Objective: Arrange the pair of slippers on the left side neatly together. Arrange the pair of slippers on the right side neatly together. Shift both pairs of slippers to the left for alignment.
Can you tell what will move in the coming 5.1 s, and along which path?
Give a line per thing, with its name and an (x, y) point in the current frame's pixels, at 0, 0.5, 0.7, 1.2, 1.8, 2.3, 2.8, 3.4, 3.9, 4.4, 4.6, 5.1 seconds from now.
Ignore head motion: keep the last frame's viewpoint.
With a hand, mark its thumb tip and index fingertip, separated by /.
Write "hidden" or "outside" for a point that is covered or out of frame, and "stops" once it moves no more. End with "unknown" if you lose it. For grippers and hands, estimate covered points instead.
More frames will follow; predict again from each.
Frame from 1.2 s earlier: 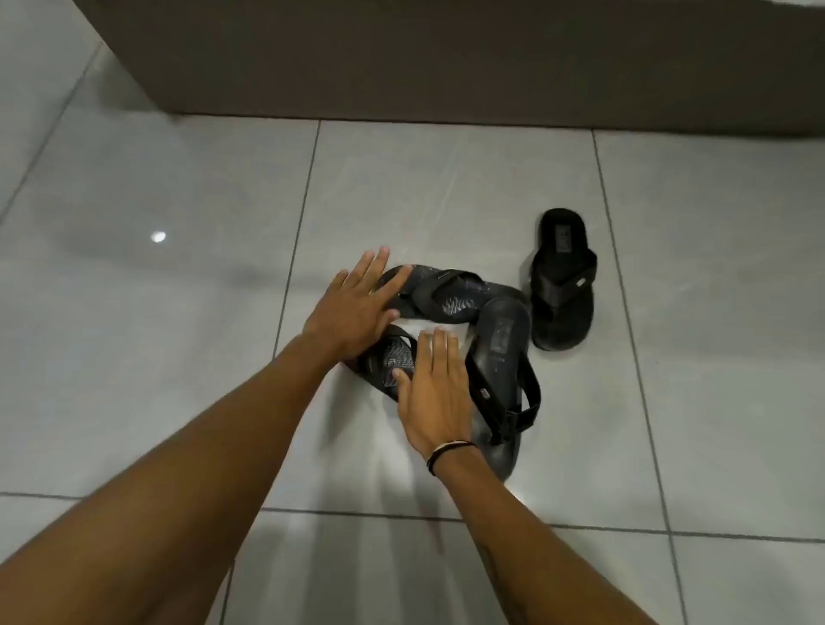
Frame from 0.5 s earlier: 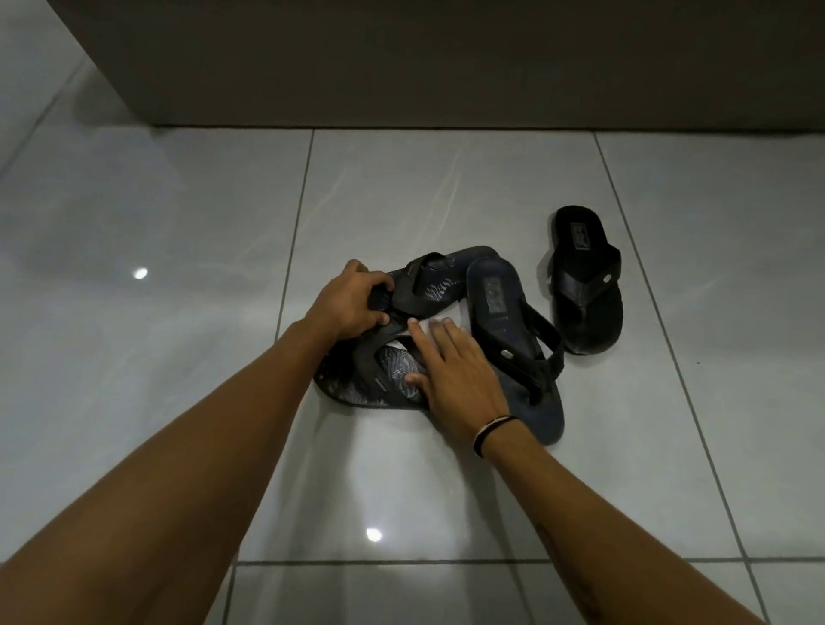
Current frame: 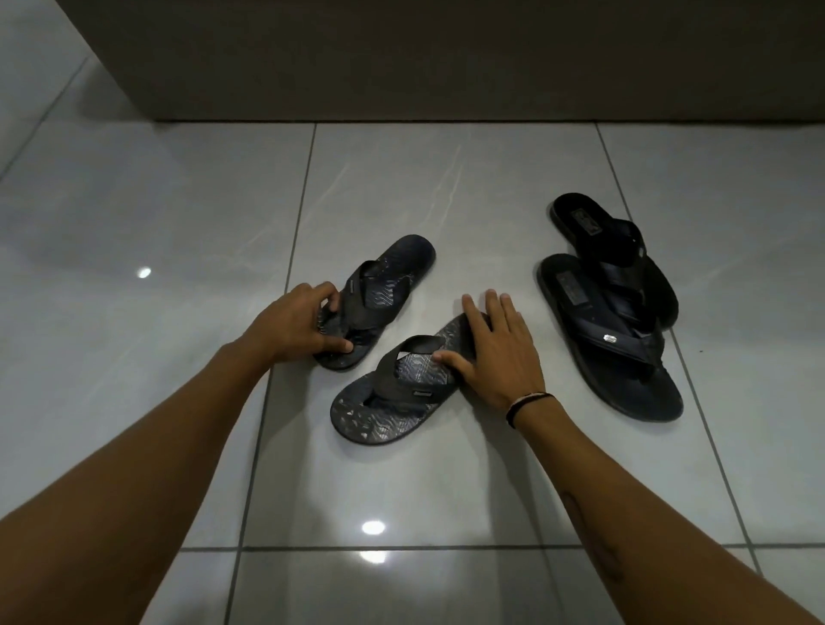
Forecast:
patterned dark flip-flop: (375, 300) (371, 302) (353, 319) (310, 335) (307, 334) (307, 334) (307, 334) (307, 334) (307, 334) (280, 343) (195, 355) (157, 357)
patterned dark flip-flop: (412, 380) (413, 376) (406, 353) (373, 333) (379, 336) (379, 336) (379, 336) (379, 336) (379, 336) (341, 342) (254, 359) (222, 360)
black flip-flop with silver badge: (610, 338) (610, 338) (610, 338) (610, 338) (610, 338) (612, 338) (567, 330) stops
black flip-flop with silver badge: (617, 258) (617, 258) (617, 258) (617, 258) (617, 258) (612, 255) (628, 299) (646, 328) stops
left hand: (349, 352)/(330, 314) (364, 361)/(390, 280) (352, 380)/(362, 298) (322, 395)/(315, 310) (352, 353)/(340, 264) (638, 376)/(603, 294) (565, 369)/(571, 290) (555, 362)/(560, 279) (461, 327)/(446, 228) (283, 398)/(281, 296) (184, 416)/(204, 309) (151, 419)/(171, 309)
right hand: (437, 345)/(470, 296) (384, 416)/(436, 318) (389, 397)/(419, 294) (367, 380)/(370, 280) (387, 327)/(413, 250) (630, 275)/(619, 243) (633, 314)/(625, 305) (655, 348)/(650, 335) (469, 321)/(491, 242) (340, 397)/(338, 301) (240, 414)/(259, 315) (199, 416)/(224, 320)

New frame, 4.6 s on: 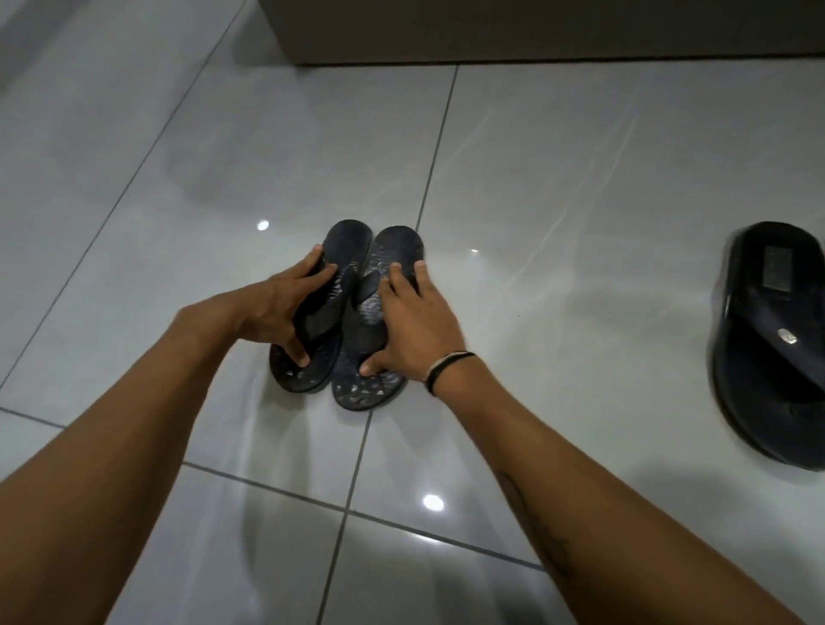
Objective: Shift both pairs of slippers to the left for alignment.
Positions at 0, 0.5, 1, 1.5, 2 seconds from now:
patterned dark flip-flop: (321, 305) (288, 302) (290, 288) hidden hidden
patterned dark flip-flop: (378, 318) (345, 315) (359, 307) hidden hidden
black flip-flop with silver badge: (777, 343) (777, 343) (777, 343) (766, 344) outside
left hand: (305, 365)/(332, 259) (276, 362)/(301, 255) (522, 283)/(527, 166) outside/(818, 286) outside
right hand: (358, 373)/(386, 273) (319, 368)/(350, 273) (598, 292)/(630, 217) outside outside

